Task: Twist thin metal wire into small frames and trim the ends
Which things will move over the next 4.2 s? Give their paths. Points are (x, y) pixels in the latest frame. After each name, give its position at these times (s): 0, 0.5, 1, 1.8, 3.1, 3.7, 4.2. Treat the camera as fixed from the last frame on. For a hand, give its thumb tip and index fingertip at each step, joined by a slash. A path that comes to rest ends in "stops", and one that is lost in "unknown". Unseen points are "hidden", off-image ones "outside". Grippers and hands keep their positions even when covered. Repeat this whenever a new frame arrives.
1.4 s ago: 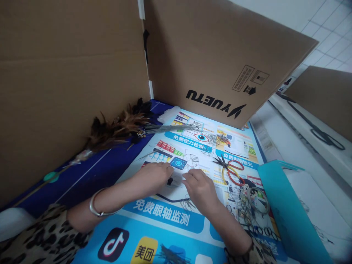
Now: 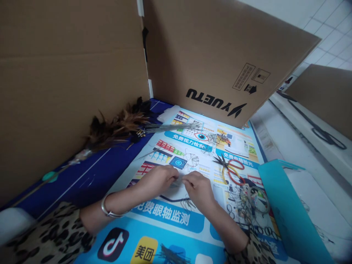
short thin metal wire: hidden hidden hidden (187, 196) (178, 182) (182, 180) (182, 177)
left hand: (174, 177)/(177, 181) (181, 180)/(179, 181) (183, 178)/(179, 179) (169, 173)/(169, 175) (167, 181)/(169, 184) (172, 182)/(172, 187) (173, 179)/(174, 185)
right hand: (187, 181)/(182, 182) (184, 178)/(184, 179) (186, 177)/(184, 178) (192, 196)/(190, 198) (183, 185)/(183, 188) (185, 185)/(185, 189) (188, 184)/(185, 186)

